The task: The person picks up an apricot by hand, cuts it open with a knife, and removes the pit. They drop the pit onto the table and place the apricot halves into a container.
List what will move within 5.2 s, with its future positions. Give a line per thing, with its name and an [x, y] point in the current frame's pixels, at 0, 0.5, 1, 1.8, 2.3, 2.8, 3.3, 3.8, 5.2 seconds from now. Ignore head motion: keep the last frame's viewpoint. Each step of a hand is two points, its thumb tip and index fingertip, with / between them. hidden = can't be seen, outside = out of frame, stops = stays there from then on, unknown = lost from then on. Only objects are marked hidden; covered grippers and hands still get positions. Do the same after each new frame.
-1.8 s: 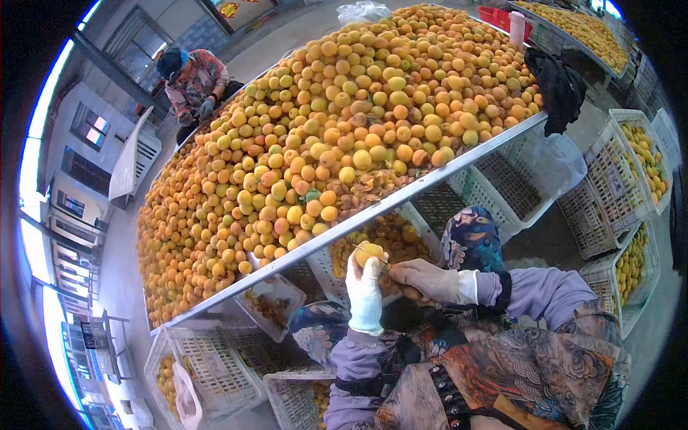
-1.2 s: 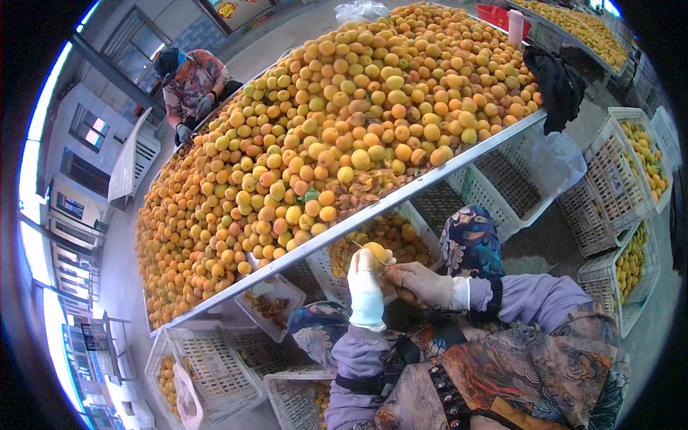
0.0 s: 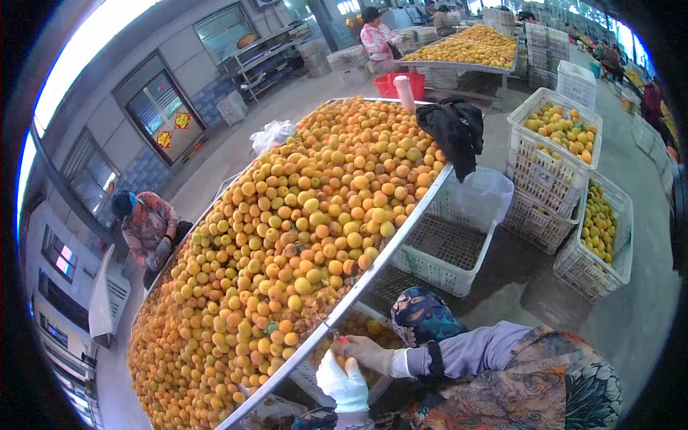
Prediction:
red-handled curved knife: [338, 335] [337, 331] [318, 339] [332, 341] [336, 342] [333, 304] [344, 325] [354, 309] [355, 278]
yellow-orange apricot: [340, 359] [336, 354] [340, 360] [332, 366] [330, 366] [326, 371] [359, 372] [368, 367] [275, 330]
left hand: [354, 357]/[332, 350] [334, 351]/[329, 347] [323, 342]/[326, 330] [311, 365]/[321, 355] [311, 369]/[322, 356] [303, 374]/[326, 360] [331, 367]/[360, 358] [342, 362]/[368, 359] [284, 324]/[276, 323]
right hand: [332, 343]/[331, 350] [327, 340]/[326, 342] [319, 345]/[324, 342] [331, 354]/[333, 351] [335, 354]/[340, 347] [326, 316]/[325, 330] [327, 344]/[343, 354] [341, 320]/[358, 335] [343, 288]/[349, 301]

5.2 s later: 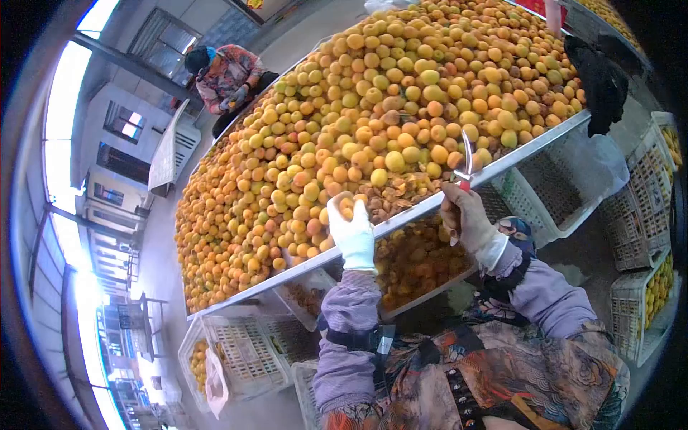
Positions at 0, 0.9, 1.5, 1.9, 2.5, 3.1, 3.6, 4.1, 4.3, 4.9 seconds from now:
red-handled curved knife: [466, 181] [425, 204] [422, 207] [410, 235] [411, 280] [411, 285] [416, 289] [416, 291] [412, 287] [412, 283]
orange apricot: hidden [277, 196] [293, 170] [362, 232] [384, 265] [379, 278] [381, 285] [386, 281] [382, 278] [390, 270]
left hand: [361, 203]/[351, 199] [287, 203]/[271, 197] [302, 174]/[291, 167] [355, 239]/[355, 220] [388, 277]/[379, 252] [378, 291]/[369, 258] [373, 298]/[381, 266] [377, 293]/[383, 262] [381, 288]/[380, 261] [388, 277]/[392, 256]
right hand: [447, 186]/[448, 204] [425, 212]/[417, 219] [422, 216]/[415, 221] [412, 245]/[411, 252] [414, 287]/[415, 294] [413, 293]/[415, 299] [417, 298]/[420, 300] [418, 298]/[424, 308] [413, 295]/[419, 306] [414, 294]/[408, 302]

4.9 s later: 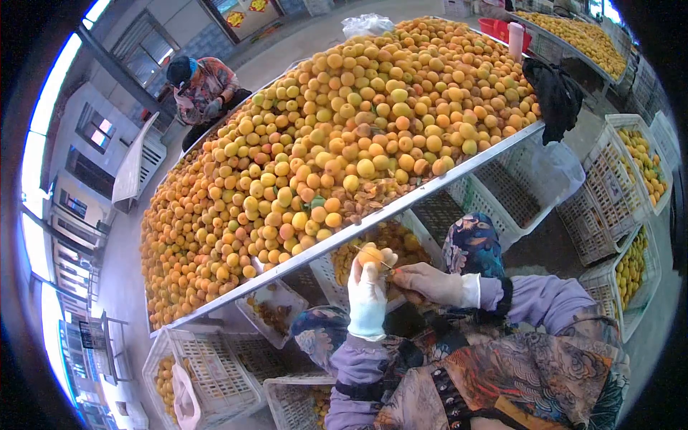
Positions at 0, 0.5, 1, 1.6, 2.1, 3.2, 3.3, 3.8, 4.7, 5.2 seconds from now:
red-handled curved knife: [391, 271] [391, 268] [389, 265] [391, 268] [392, 269] [389, 243] [394, 232] [423, 189] [430, 192] [420, 177]
orange apricot: [370, 258] [374, 257] [377, 256] [381, 256] [384, 257] [357, 256] [354, 255] [394, 267] [408, 260] [396, 241]
left hand: [369, 263]/[370, 246] [367, 259]/[378, 250] [372, 257]/[379, 249] [365, 251]/[385, 250] [368, 252]/[390, 254] [344, 260]/[355, 246] [339, 259]/[352, 245] [409, 269]/[383, 253] [388, 249]/[411, 253] [387, 235]/[392, 228]
right hand: [394, 280]/[388, 291] [394, 277]/[390, 290] [390, 271]/[392, 287] [392, 273]/[390, 289] [394, 273]/[392, 295] [382, 254]/[386, 253] [386, 244]/[388, 244] [412, 197]/[403, 218] [415, 195]/[418, 210] [405, 177]/[407, 191]

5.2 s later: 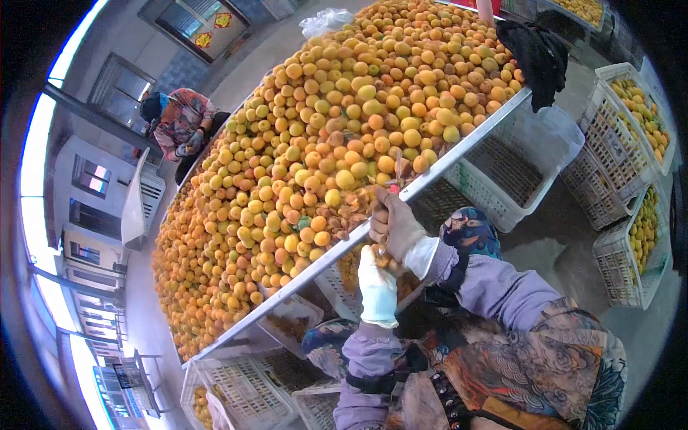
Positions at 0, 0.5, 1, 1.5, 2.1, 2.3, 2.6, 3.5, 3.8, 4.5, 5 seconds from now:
red-handled curved knife: [394, 186] [402, 144] [419, 141] [391, 159] [376, 183] [370, 231] [374, 264] [364, 283] [370, 290] [375, 298] [378, 288]
orange apricot: [382, 257] [331, 216] [315, 210] hidden hidden hidden hidden hidden hidden hidden hidden
yellow apricot: [345, 180] [345, 180] [345, 180] [345, 180] [325, 191] [339, 231] [353, 259] [355, 290] [364, 293] [372, 292] [367, 286]
left hand: [371, 253]/[376, 243] [328, 210]/[335, 209] [326, 207]/[323, 209] [349, 187]/[334, 174] [323, 193]/[322, 185] [328, 235]/[330, 219] [340, 264]/[346, 245] [342, 297]/[353, 277] [354, 298]/[360, 278] [349, 287]/[375, 278] [346, 283]/[370, 275]
right hand: [379, 189]/[383, 204] [385, 143]/[383, 159] [404, 144]/[403, 158] [385, 168]/[385, 171] [377, 189]/[374, 199] [377, 233]/[374, 246] [380, 267]/[384, 279] [373, 286]/[377, 307] [378, 293]/[383, 314] [381, 301]/[389, 318] [381, 280]/[386, 308]

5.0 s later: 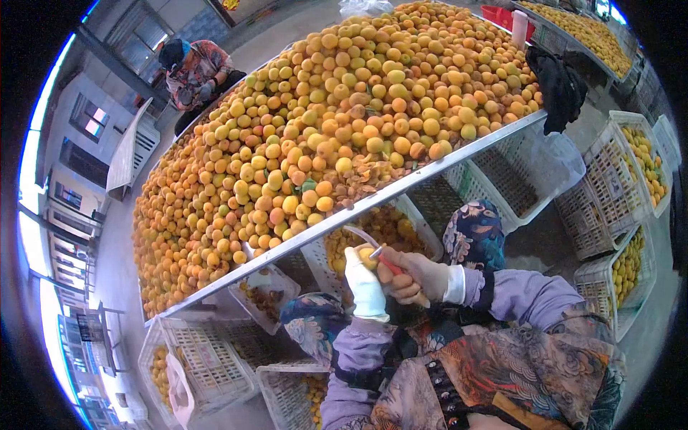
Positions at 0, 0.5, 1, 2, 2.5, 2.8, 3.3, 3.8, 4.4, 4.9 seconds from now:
yellow apricot: [367, 258] [360, 257] [369, 251] [372, 247] [376, 245] [372, 244] [379, 236] [375, 237] [383, 240] [383, 242]
left hand: [347, 250]/[371, 247] [337, 255]/[364, 241] [358, 256]/[364, 238] [369, 250]/[365, 231] [373, 248]/[368, 229] [369, 246]/[367, 230] [374, 239]/[381, 229] [378, 243]/[377, 230] [374, 239]/[388, 240] [372, 241]/[388, 237]
right hand: [388, 250]/[388, 280] [395, 266]/[402, 289] [396, 268]/[401, 289] [398, 263]/[405, 285] [397, 261]/[395, 278] [396, 260]/[400, 280] [395, 251]/[395, 277] [386, 260]/[386, 276] [394, 255]/[394, 278] [391, 257]/[384, 269]

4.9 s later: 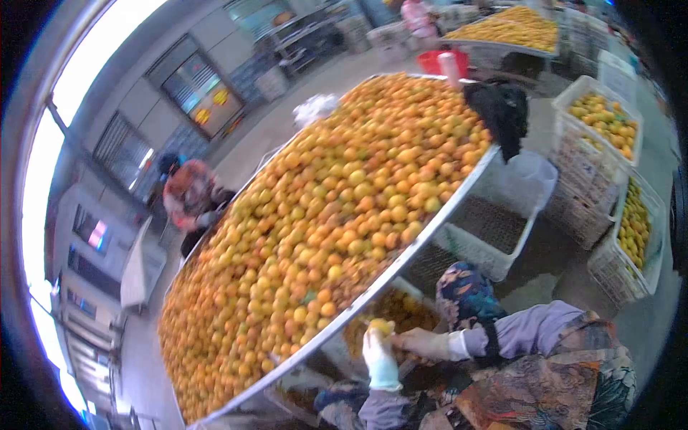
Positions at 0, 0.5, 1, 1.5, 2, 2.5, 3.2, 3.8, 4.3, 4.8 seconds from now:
red-handled curved knife: [392, 339] [398, 348] [381, 311] [376, 307] [373, 307] [371, 301] [363, 289] [376, 294] [374, 316] [390, 289]
yellow apricot: [380, 329] [376, 331] [383, 337] [368, 331] [362, 353] [368, 346] [380, 351] [386, 349] [392, 352] [401, 351]
left hand: [369, 331]/[384, 323] [359, 335]/[384, 326] [386, 338]/[371, 330] [366, 329]/[367, 328] [339, 354]/[364, 343] [342, 358]/[362, 345] [374, 350]/[375, 337] [360, 346]/[388, 339] [368, 343]/[397, 350] [383, 341]/[402, 345]
right hand: [389, 339]/[390, 349] [389, 340]/[396, 361] [380, 318]/[380, 324] [369, 315]/[369, 315] [373, 315]/[370, 321] [373, 307]/[367, 307] [362, 294]/[360, 308] [364, 301]/[379, 324] [360, 332]/[368, 338] [379, 298]/[392, 309]

